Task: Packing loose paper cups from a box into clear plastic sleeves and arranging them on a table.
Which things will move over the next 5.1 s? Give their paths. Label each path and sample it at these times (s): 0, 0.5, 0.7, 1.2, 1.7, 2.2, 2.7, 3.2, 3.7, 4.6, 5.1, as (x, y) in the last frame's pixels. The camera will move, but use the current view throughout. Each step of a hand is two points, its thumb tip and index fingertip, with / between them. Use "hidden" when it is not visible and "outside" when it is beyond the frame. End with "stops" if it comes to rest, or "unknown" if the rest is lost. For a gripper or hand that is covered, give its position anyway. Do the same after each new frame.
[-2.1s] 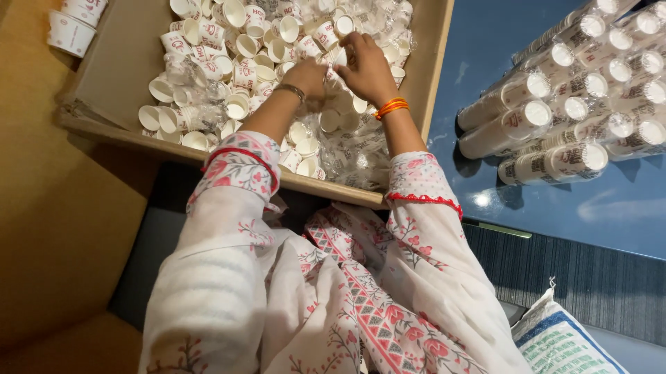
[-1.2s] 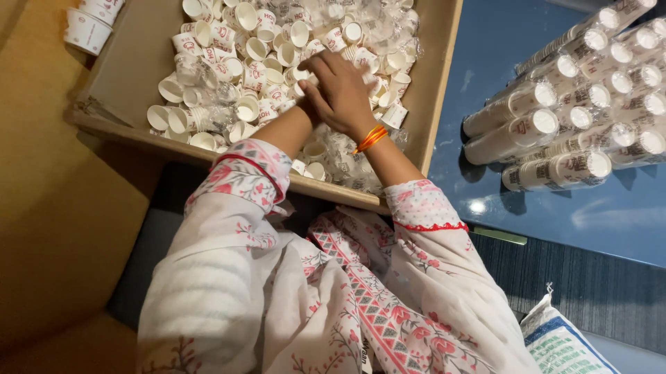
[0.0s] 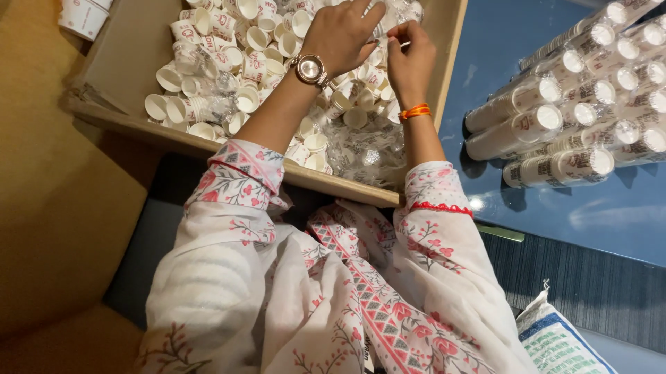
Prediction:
stack of white paper cups: hidden hidden hidden hidden (390, 23) (384, 32) (354, 49) (414, 20) (383, 32) (401, 29) (357, 49)
left hand: (377, 42)/(379, 14) (366, 42)/(365, 8) (374, 46)/(375, 18) (379, 55)/(380, 48) (372, 36)/outside (357, 16)/(357, 22) (371, 46)/(371, 29) (367, 31)/(370, 27) (366, 13)/(361, 14) (377, 59)/(372, 52) (340, 18)/(335, 17)
right hand: (392, 36)/(394, 35) (340, 77)/(337, 49) (344, 91)/(347, 68) (354, 109)/(349, 69) (391, 28)/(401, 14) (388, 32)/(387, 12) (377, 30)/(366, 27) (391, 18)/outside (375, 58)/(397, 15) (389, 40)/(419, 1) (350, 66)/(367, 9)

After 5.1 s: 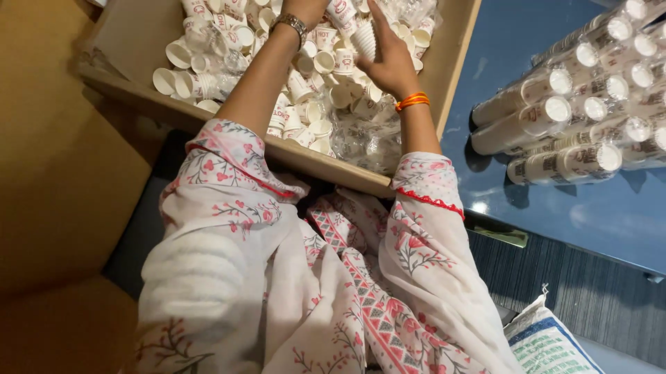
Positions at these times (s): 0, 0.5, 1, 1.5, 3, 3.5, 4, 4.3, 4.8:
stack of white paper cups: (364, 39) (362, 32) (354, 39) (374, 22) (507, 150) (505, 166) (506, 152) (508, 157) (505, 158)
short stack of white paper cups: hidden hidden hidden hidden (458, 67) (522, 158) hidden hidden hidden
left hand: (349, 7)/(344, 5) (311, 36)/(309, 33) (335, 13)/(325, 10) outside/(358, 8) (481, 83)/(477, 41) (492, 167)/(514, 142) (491, 100)/(503, 55) (405, 89)/(414, 65) (387, 68)/(385, 67)
right hand: (357, 57)/outside (355, 62)/(370, 2) (357, 70)/(365, 22) (365, 35)/(377, 8) (478, 157)/(516, 149) (483, 166)/(530, 151) (508, 170)/(531, 160) (471, 164)/(505, 153) (469, 164)/(493, 157)

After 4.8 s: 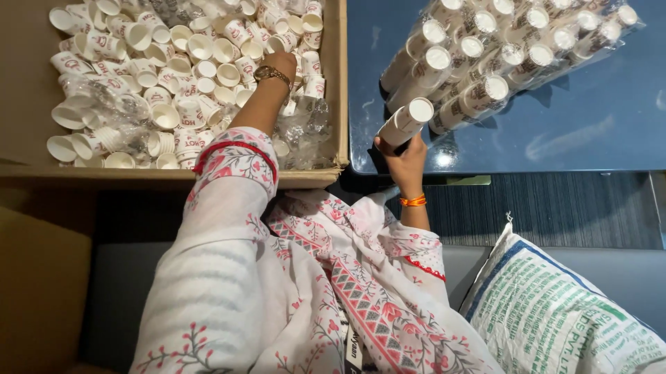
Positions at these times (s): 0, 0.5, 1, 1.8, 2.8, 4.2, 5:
stack of white paper cups: (405, 123) (399, 126) (397, 127) (420, 98) (433, 112) (427, 119) (427, 119)
left hand: (286, 67)/(285, 66) (295, 79)/(297, 62) (294, 88)/(286, 53) (438, 116)/(447, 71) (430, 135)/(424, 102) (256, 17)/outside (365, 32)/(367, 29)
right hand: (375, 139)/(396, 125) (372, 142)/(392, 127) (372, 141)/(395, 124) (372, 143)/(379, 130) (430, 114)/(452, 93) (325, 85)/(316, 78) (407, 97)/(419, 61)

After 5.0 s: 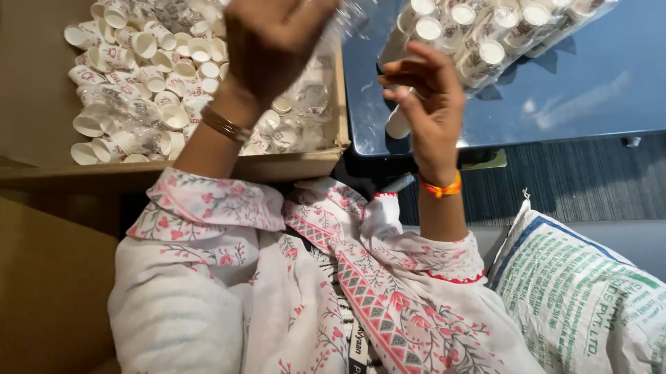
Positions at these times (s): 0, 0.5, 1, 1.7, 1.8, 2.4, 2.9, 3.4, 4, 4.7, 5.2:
stack of white paper cups: (401, 119) (401, 119) (401, 119) (401, 119) (401, 119) (401, 119) (427, 109) (433, 112) (401, 164) (412, 172) (457, 99)
clear plastic sleeve: (349, 21) (308, 80) (416, 59) (445, 218) (433, 211) (396, 111) (430, 104) (436, 113) (400, 163) (412, 171) (457, 99)
left hand: (346, 27)/(348, 24) (284, 51)/(273, 17) (319, 57)/(310, 19) (439, 163)/(446, 153) (431, 152)/(436, 142) (403, 83)/(407, 81) (400, 99)/(392, 107) (397, 95)/(393, 102) (413, 102)/(410, 109) (411, 110)/(408, 101) (302, 83)/(298, 64)
right hand: (395, 91)/(405, 53) (329, 70)/(321, 66) (508, 70)/(518, 64) (456, 156)/(444, 140) (458, 153)/(443, 140) (460, 92)/(443, 112) (430, 119)/(428, 128) (426, 118)/(436, 117) (430, 112)/(427, 111) (420, 153)/(420, 134) (422, 121)/(451, 120)

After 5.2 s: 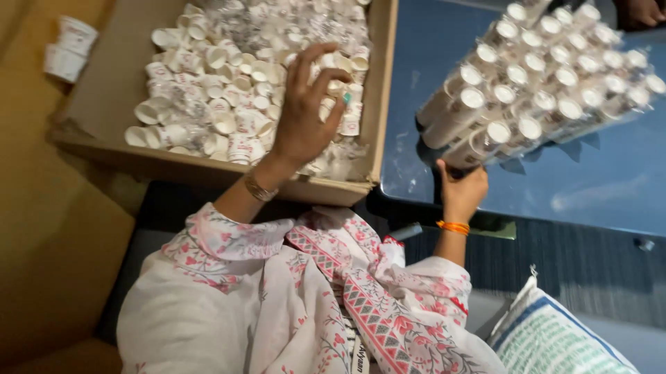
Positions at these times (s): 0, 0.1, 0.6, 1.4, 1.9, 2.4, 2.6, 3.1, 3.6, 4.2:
stack of white paper cups: (477, 146) (462, 142) stops
clear plastic sleeve: (477, 146) (462, 142) stops
stack of white paper cups: hidden hidden hidden hidden (302, 61) (275, 68) (284, 66) (292, 73) (277, 74) (312, 49)
short stack of white paper cups: hidden hidden hidden hidden hidden hidden hidden (186, 128) (235, 64) hidden
left hand: (344, 101)/(345, 84) (274, 62)/(271, 49) (147, 28)/(144, 15) (293, 64)/(297, 63) (293, 57)/(294, 49) (241, 85)/(242, 73) (178, 109)/(171, 101) (167, 136)/(166, 117) (225, 83)/(219, 52) (298, 82)/(304, 56)
right hand: (439, 161)/(467, 166) (444, 162)/(465, 172) (218, 219)/(216, 203) (324, 57)/(320, 52) (291, 77)/(299, 35) (273, 90)/(275, 47) (280, 88)/(297, 42) (288, 93)/(290, 55) (282, 87)/(281, 66) (296, 58)/(305, 37)

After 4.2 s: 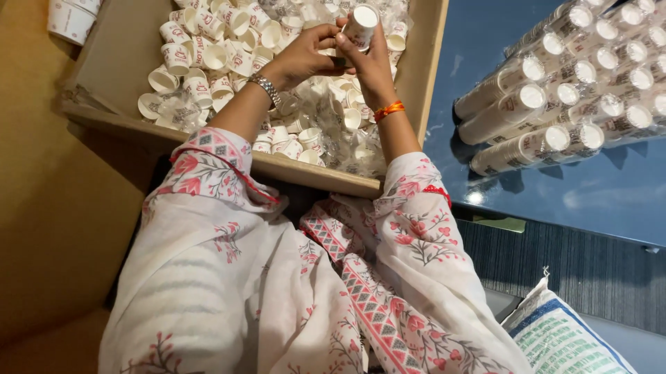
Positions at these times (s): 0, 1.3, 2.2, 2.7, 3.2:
stack of white paper cups: (359, 29) (360, 32) (351, 37) (347, 38) (345, 43)
left hand: (339, 65)/(348, 37) (313, 56)/(309, 47) (296, 110)/(294, 91) (285, 113)/(279, 104) (309, 114)/(294, 93)
right hand: (342, 39)/(354, 15) (340, 38)/(368, 22) (339, 49)/(367, 30) (335, 54)/(363, 32) (335, 59)/(361, 35)

